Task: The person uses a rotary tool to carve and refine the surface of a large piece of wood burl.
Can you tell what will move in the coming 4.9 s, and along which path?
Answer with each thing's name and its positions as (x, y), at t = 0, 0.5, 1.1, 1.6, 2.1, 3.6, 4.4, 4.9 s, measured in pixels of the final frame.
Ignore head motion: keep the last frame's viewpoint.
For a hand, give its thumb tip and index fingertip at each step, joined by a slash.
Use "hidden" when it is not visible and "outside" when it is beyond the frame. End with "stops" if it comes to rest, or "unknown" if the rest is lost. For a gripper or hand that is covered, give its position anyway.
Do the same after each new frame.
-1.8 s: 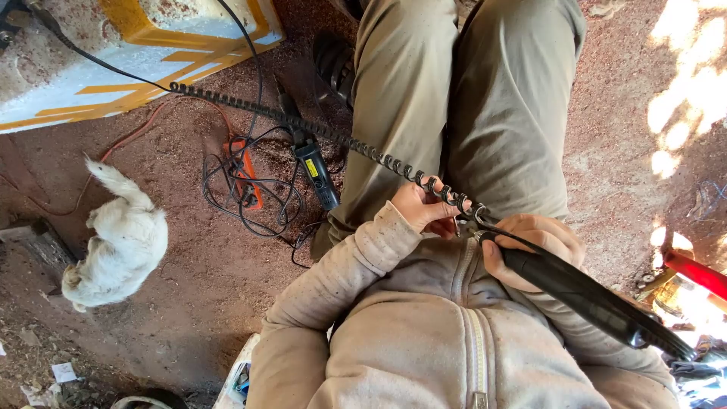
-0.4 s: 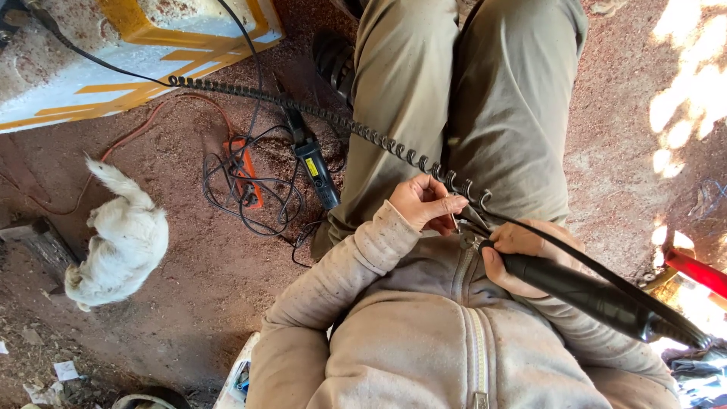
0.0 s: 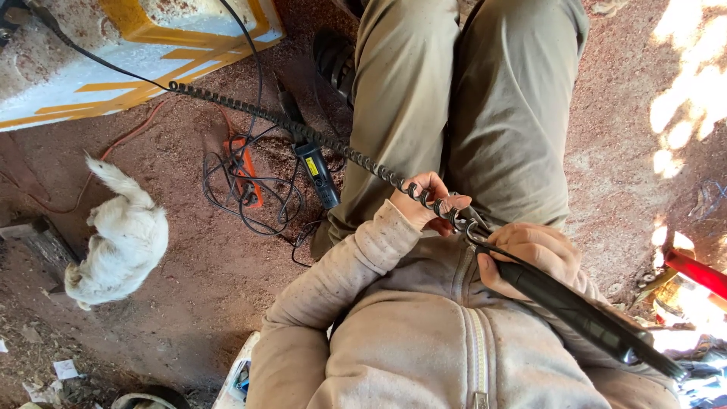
black rotary tool handpiece: (562, 302) (555, 304) (564, 287) (578, 261) (596, 257) (511, 241) (520, 253) (468, 217)
left hand: (460, 201)/(445, 198) (466, 199)/(448, 202) (467, 206)/(446, 206) (467, 208)/(445, 208) (409, 202)/(409, 198) outside outside/(2, 5) (437, 234)/(459, 238)
right hand: (483, 250)/(496, 255) (474, 258)/(488, 256) (479, 247)/(494, 245) (489, 231)/(507, 233) (541, 205)/(573, 209) (498, 186)/(514, 183) (512, 196)/(526, 194) (497, 186)/(506, 171)

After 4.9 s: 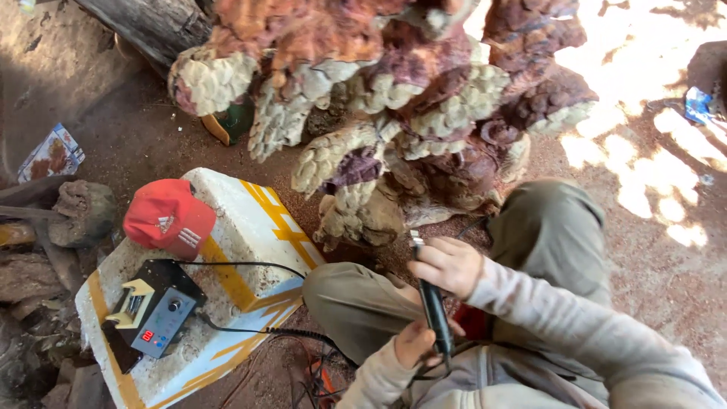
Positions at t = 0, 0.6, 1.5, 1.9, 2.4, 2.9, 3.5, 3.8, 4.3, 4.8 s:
black rotary tool handpiece: (433, 304) (448, 300) (439, 269) (446, 296) (439, 300) (436, 293) (427, 295) (449, 287) (469, 280) (472, 285)
thin metal carving bit: hidden hidden hidden hidden (259, 282) (319, 286) (393, 290) (421, 296) (442, 265) (452, 264)
left hand: (432, 331)/(458, 331) (462, 356)/(460, 343) (428, 279)/(426, 271) (407, 298)/(385, 271) (253, 295)/(254, 281) (210, 298)/(209, 298) (392, 295)/(388, 283) (427, 297)/(421, 293) (444, 267)/(432, 250) (454, 262)/(443, 248)
right hand: (421, 275)/(412, 264) (434, 293)/(421, 308) (410, 278)/(417, 290) (426, 295)/(423, 289) (421, 300)/(427, 304) (418, 292)/(425, 295) (402, 292)/(402, 290) (419, 288)/(427, 293) (452, 291)/(459, 295) (454, 297)/(464, 301)

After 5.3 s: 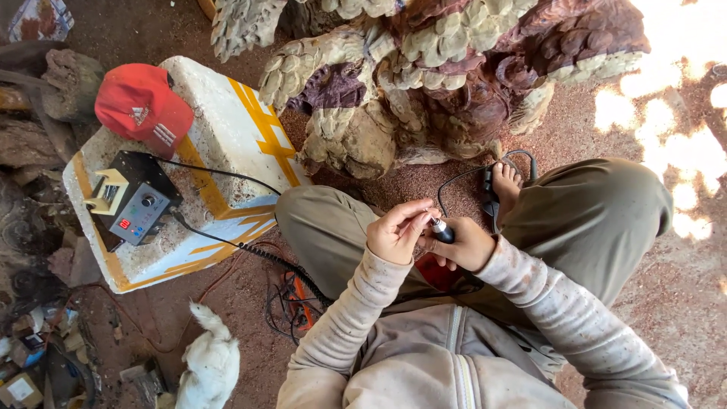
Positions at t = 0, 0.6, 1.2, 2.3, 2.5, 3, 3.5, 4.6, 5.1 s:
black rotary tool handpiece: (444, 235) (451, 224) (443, 285) (495, 204) (494, 200) (502, 174) (524, 167) stops
thin metal carving bit: (433, 219) (468, 176) (457, 222) (521, 138) (519, 133) (529, 98) (527, 83) (519, 88) (520, 90)
left hand: (431, 215)/(432, 201) (461, 257)/(449, 242) (453, 331)/(437, 332) (175, 197)/(166, 193) (171, 192)/(161, 192) (431, 215)/(428, 180) (521, 192)/(522, 167) (527, 192)/(515, 161) (524, 195)/(508, 161)
right hand: (423, 246)/(432, 250) (429, 197)/(440, 219) (444, 280)/(443, 279) (490, 161)/(505, 183) (488, 154)/(500, 175) (510, 109)/(498, 132) (521, 109)/(510, 133) stops

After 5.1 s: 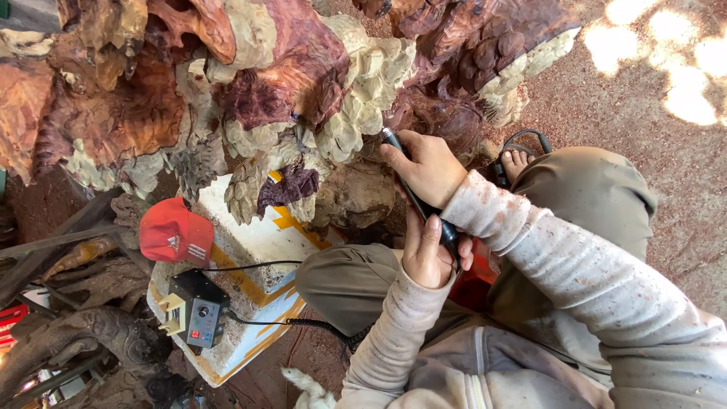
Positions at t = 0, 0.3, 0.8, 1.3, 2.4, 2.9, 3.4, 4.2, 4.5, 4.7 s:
black rotary tool handpiece: (421, 190) (422, 189) (421, 190) (416, 193) (392, 208) (400, 213) (399, 202) (400, 194) stops
thin metal carving bit: (381, 124) (384, 122) (384, 125) (379, 131) hidden (371, 144) (373, 126) (387, 120) stops
left hand: (432, 215)/(414, 182) (434, 217)/(418, 186) (435, 219)/(421, 187) (427, 223)/(419, 192) (388, 230)/(415, 237) (403, 240)/(418, 236) (397, 229)/(408, 212) (397, 223)/(410, 219) (396, 219)/(408, 211) (396, 221)/(405, 212)
right hand: (382, 146)/(393, 165) (386, 145)/(395, 166) (383, 148)/(393, 168) (381, 152)/(392, 170) (367, 160)/(382, 177) (366, 170)/(388, 176) (370, 156)/(392, 163) (380, 148)/(397, 158) stops

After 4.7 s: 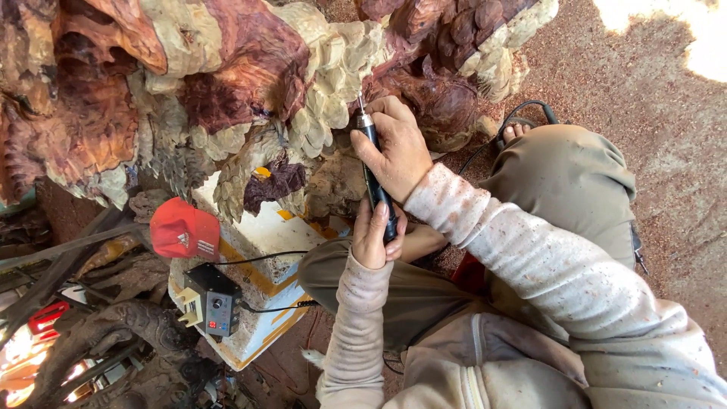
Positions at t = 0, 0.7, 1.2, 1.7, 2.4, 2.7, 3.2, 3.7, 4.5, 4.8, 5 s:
black rotary tool handpiece: (377, 176) (374, 175) (372, 176) (373, 175) (376, 172) (384, 168) (385, 167) (385, 166) (396, 163) stops
thin metal carving bit: (360, 101) (361, 103) (360, 106) (362, 104) (364, 101) (371, 91) (370, 90) (367, 89) (371, 80) stops
left hand: (379, 205)/(390, 195) (376, 202)/(386, 197) (375, 202)/(385, 195) (376, 200)/(386, 199) (379, 198)/(388, 194) (388, 196)/(395, 187) (389, 193)/(398, 194) (389, 193)/(397, 191) (403, 190)/(404, 171) stops
right hand: (350, 132)/(371, 144) (350, 132)/(366, 145) (349, 131)/(363, 144) (351, 131)/(363, 144) (353, 124)/(365, 142) (363, 117)/(376, 134) (360, 116)/(375, 132) (357, 115)/(375, 129) (363, 107)/(381, 126) stops

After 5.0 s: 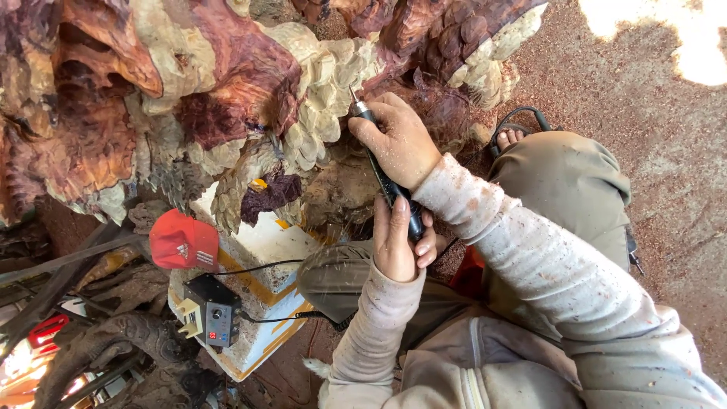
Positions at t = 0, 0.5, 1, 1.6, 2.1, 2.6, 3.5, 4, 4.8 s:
black rotary tool handpiece: (387, 172) (389, 173) (389, 169) (384, 170) (383, 170) (385, 175) (403, 168) (403, 160) (408, 156)
thin metal carving bit: (352, 93) (355, 97) (356, 89) (355, 89) (354, 89) (353, 96) (355, 88) (359, 78) (362, 76)
left hand: (396, 200)/(397, 183) (399, 201)/(401, 184) (394, 202)/(389, 180) (392, 203)/(387, 178) (391, 203)/(386, 178) (391, 206)/(385, 181) (419, 193)/(414, 174) (416, 188)/(413, 167) (423, 181)/(422, 165)
right hand: (349, 120)/(366, 138) (351, 123)/(367, 140) (355, 117)/(371, 132) (352, 117)/(368, 133) (353, 118)/(368, 133) (352, 123)/(369, 138) (358, 118)/(370, 129) (359, 108)/(372, 122) (358, 102)/(379, 125)

